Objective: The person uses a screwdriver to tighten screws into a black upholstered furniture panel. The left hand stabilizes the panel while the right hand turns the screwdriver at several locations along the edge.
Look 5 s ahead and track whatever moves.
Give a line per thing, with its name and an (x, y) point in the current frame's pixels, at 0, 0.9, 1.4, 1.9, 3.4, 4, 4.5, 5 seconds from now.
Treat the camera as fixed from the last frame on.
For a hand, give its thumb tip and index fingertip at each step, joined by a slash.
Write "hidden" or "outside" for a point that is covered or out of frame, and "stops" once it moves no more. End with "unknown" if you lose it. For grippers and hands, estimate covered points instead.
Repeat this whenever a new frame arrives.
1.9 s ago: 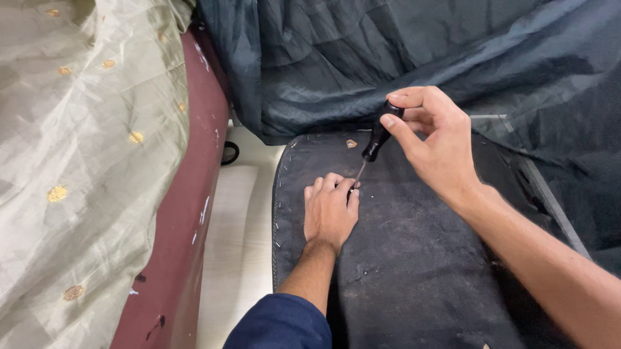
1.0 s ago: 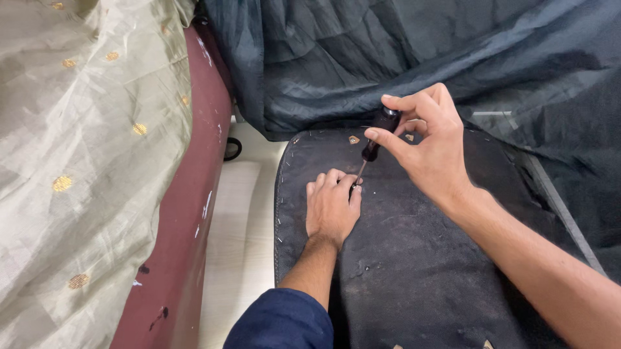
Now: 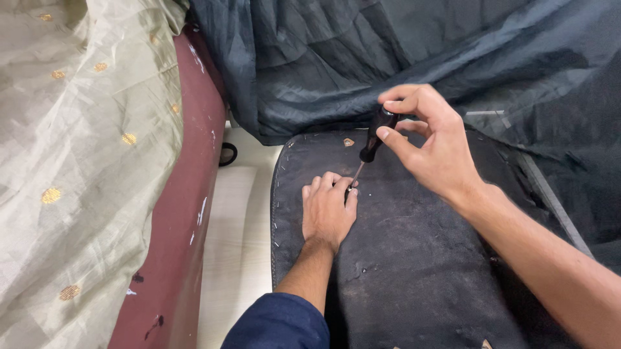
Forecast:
right hand: (381, 132)/(391, 109) (367, 130)/(373, 112) (367, 132)/(377, 111) (373, 125)/(390, 111) (383, 132)/(391, 114) (377, 139)/(392, 92) (382, 130)/(387, 104) (372, 136)/(384, 106)

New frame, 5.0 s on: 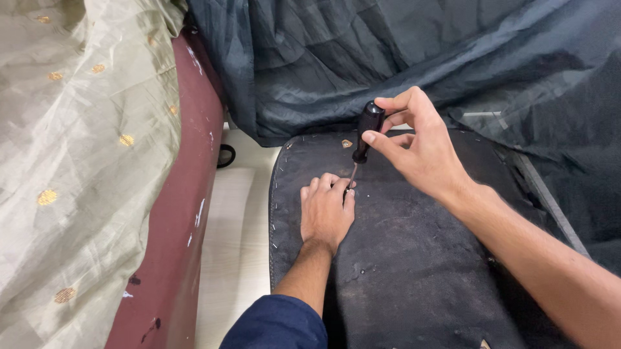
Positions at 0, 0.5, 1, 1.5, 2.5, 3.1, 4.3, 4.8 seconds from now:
right hand: (369, 136)/(380, 106) (374, 129)/(384, 110) (371, 128)/(383, 112) (371, 130)/(386, 108) (384, 129)/(395, 103) (383, 124)/(391, 102) (379, 128)/(394, 110) (385, 124)/(397, 94)

